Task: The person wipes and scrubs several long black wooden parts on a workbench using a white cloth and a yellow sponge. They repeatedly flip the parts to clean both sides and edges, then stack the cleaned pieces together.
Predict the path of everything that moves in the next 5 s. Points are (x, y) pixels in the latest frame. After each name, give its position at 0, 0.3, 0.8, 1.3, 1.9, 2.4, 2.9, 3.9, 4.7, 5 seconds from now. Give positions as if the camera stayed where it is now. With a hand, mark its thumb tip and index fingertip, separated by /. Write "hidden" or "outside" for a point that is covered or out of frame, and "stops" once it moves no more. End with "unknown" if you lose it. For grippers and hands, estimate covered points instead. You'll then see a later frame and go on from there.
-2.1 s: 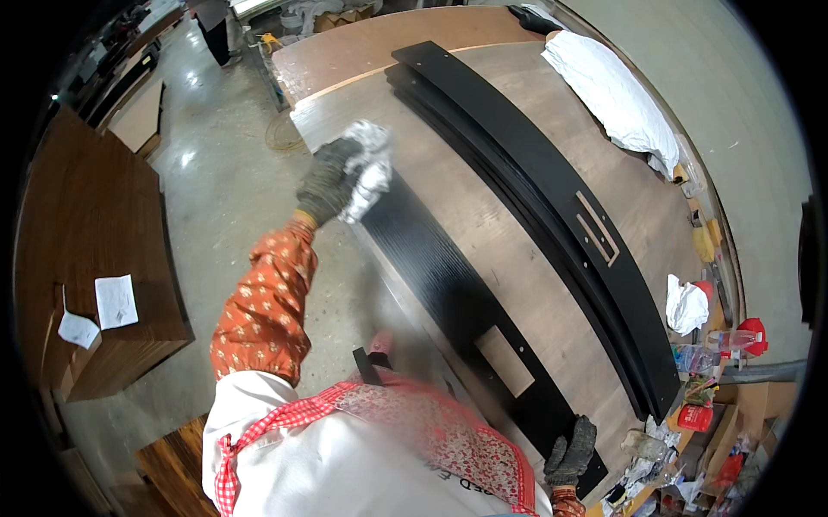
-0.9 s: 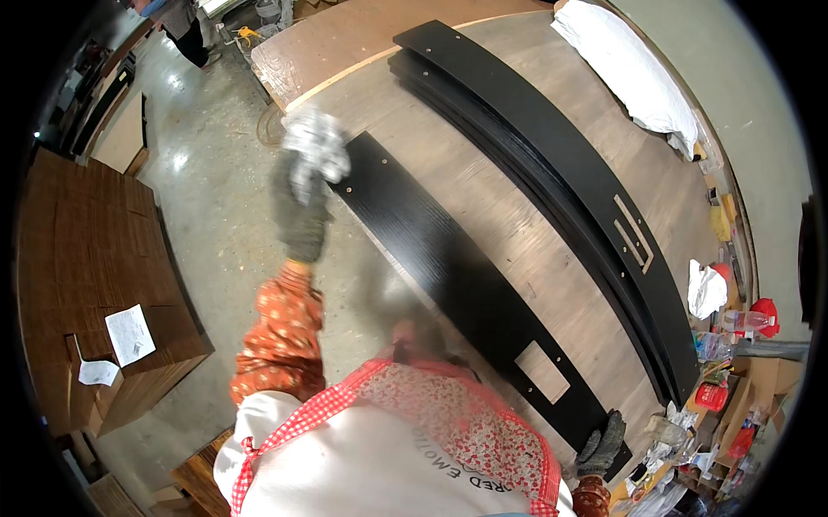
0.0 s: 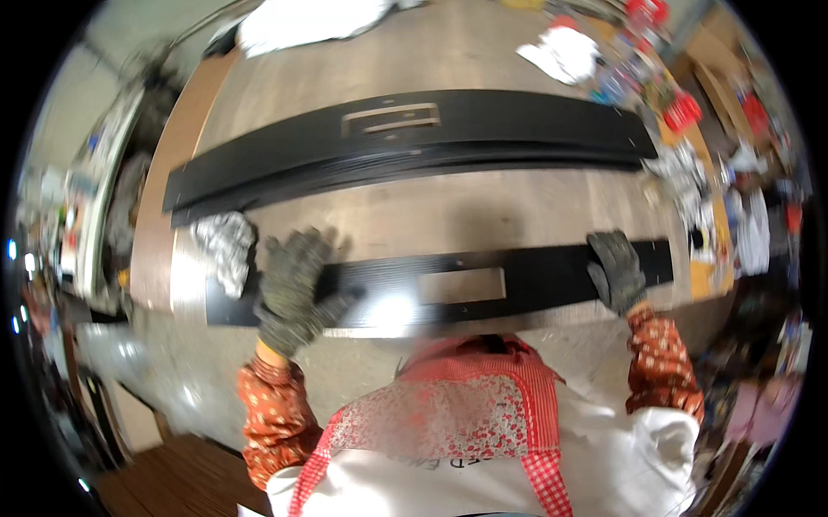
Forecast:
crumpled stained white cloth: (226, 248) (226, 248) (226, 248) (226, 248) hidden hidden (223, 245) (642, 228) hidden hidden
long black wooden panel with cutout: (433, 287) (441, 296) (410, 309) (365, 125) (384, 135) (390, 139) (397, 128) stops
left hand: (349, 300)/(330, 240) (385, 332)/(386, 272) (321, 332)/(332, 284) (274, 182)/(286, 105) (299, 205)/(323, 114) (312, 200)/(327, 116) (248, 259)/(224, 255) (470, 271)/(456, 239) (239, 269)/(235, 262) (175, 247)/(169, 235)
right hand: (591, 271)/(594, 238) (568, 314)/(567, 268) (567, 298)/(553, 255) (535, 154)/(504, 81) (555, 172)/(519, 96) (556, 168)/(520, 94) (529, 214)/(538, 179) (647, 235)/(655, 221) (641, 130)/(667, 142) (648, 142)/(675, 158)

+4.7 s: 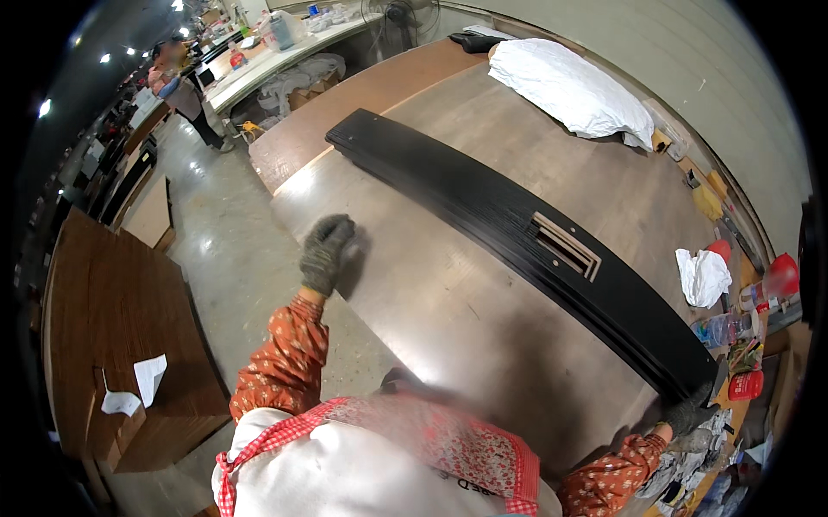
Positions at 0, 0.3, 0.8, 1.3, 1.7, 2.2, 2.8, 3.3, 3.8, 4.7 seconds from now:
long black wooden panel with cutout: (550, 235) (550, 235) (554, 267) (542, 265) (542, 275) (472, 328) (443, 299) (413, 329) hidden hidden
stack of long black wooden panels: (541, 251) (541, 251) (542, 285) (534, 271) (537, 277) (467, 322) (440, 306) (415, 329) (435, 293) (391, 320)
left hand: (349, 228)/(350, 219) (312, 157)/(315, 145) (311, 156)/(320, 129) (338, 108)/(351, 120) (332, 124)/(341, 146) (223, 212)/(243, 222) (201, 286)/(219, 290) (201, 293)/(213, 292) (224, 260)/(238, 239) (205, 294)/(231, 275)
right hand: (709, 382)/(718, 404) (706, 394)/(714, 420) (706, 417)/(701, 412) (707, 424)/(698, 417) (708, 426)/(702, 419) (706, 385)/(701, 377) (636, 261)/(675, 278) (431, 316)/(439, 263) (486, 362)/(494, 334) (537, 274)/(538, 257)

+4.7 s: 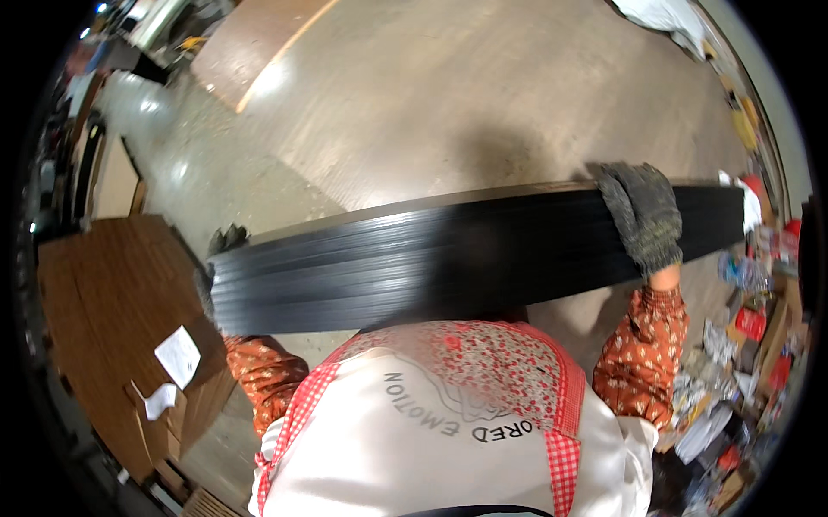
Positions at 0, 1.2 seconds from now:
stack of long black wooden panels: (453, 258) (550, 237)
left hand: (196, 274)/(217, 232) (195, 283)/(219, 254)
right hand: (610, 189)/(609, 166) (725, 178)/(724, 168)

